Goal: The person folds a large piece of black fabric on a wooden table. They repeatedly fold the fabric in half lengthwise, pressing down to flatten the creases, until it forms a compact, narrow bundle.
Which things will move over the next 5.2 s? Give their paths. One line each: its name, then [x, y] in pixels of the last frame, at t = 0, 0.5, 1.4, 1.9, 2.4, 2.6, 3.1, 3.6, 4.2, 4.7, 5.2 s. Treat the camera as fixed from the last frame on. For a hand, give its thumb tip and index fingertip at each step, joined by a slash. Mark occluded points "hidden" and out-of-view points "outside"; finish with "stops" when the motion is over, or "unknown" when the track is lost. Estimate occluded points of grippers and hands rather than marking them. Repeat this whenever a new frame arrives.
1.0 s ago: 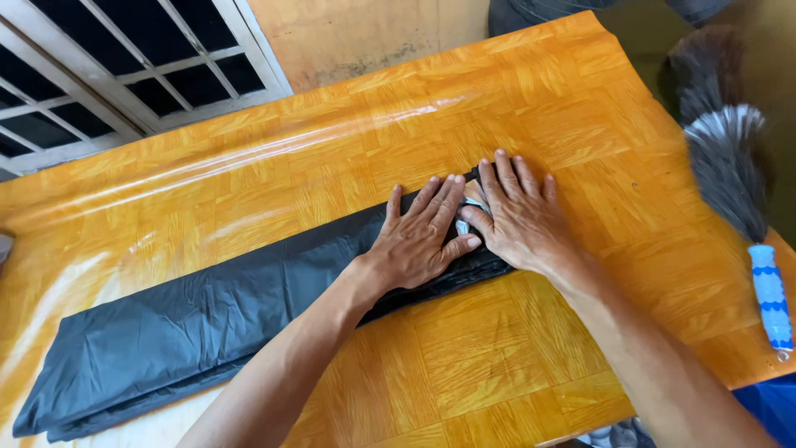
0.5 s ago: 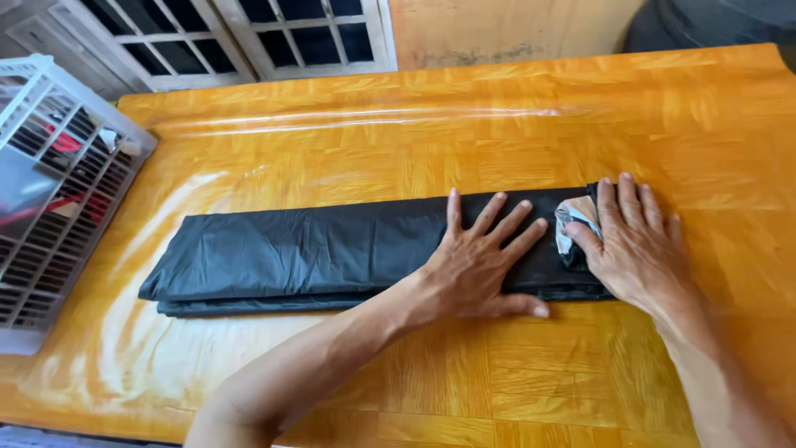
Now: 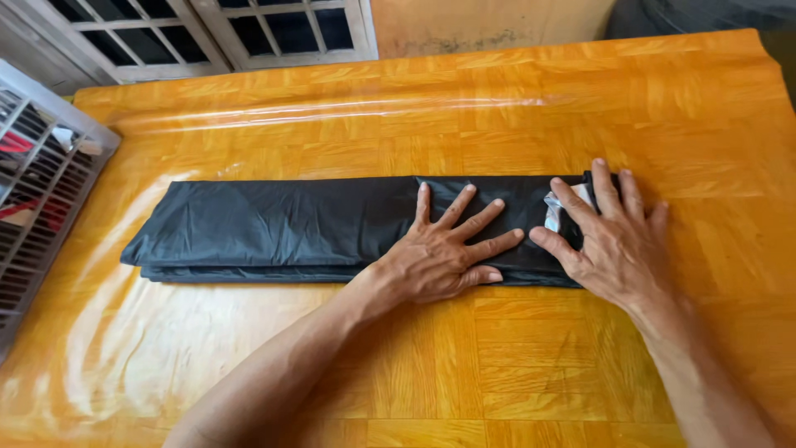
left hand: [499, 285]/[522, 239] [552, 218]/[547, 219] [601, 206]/[617, 181] [593, 214]/[609, 198] [591, 216]/[611, 192] [587, 214]/[611, 192] [582, 218]/[612, 190] [588, 212]/[610, 187] [578, 216]/[594, 215] [577, 222]/[600, 213] [583, 221]/[614, 222]
right hand: [541, 241]/[556, 191] [542, 242]/[560, 190] [546, 250]/[631, 166] [656, 204]/[659, 171] [598, 213]/[608, 184] [570, 226]/[607, 191] [562, 234]/[613, 191] [564, 236]/[612, 189] [565, 238]/[610, 183] [564, 238]/[595, 193] [637, 208]/[625, 208]

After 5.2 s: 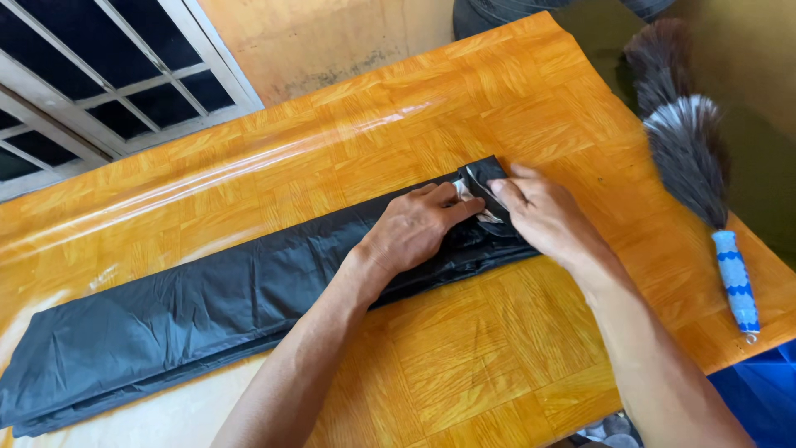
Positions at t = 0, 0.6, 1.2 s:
left hand: [454, 218]/[480, 211] [442, 236]/[478, 201] [442, 249]/[442, 209]
right hand: [495, 191]/[491, 192] [491, 206]/[502, 165] [469, 204]/[488, 168]

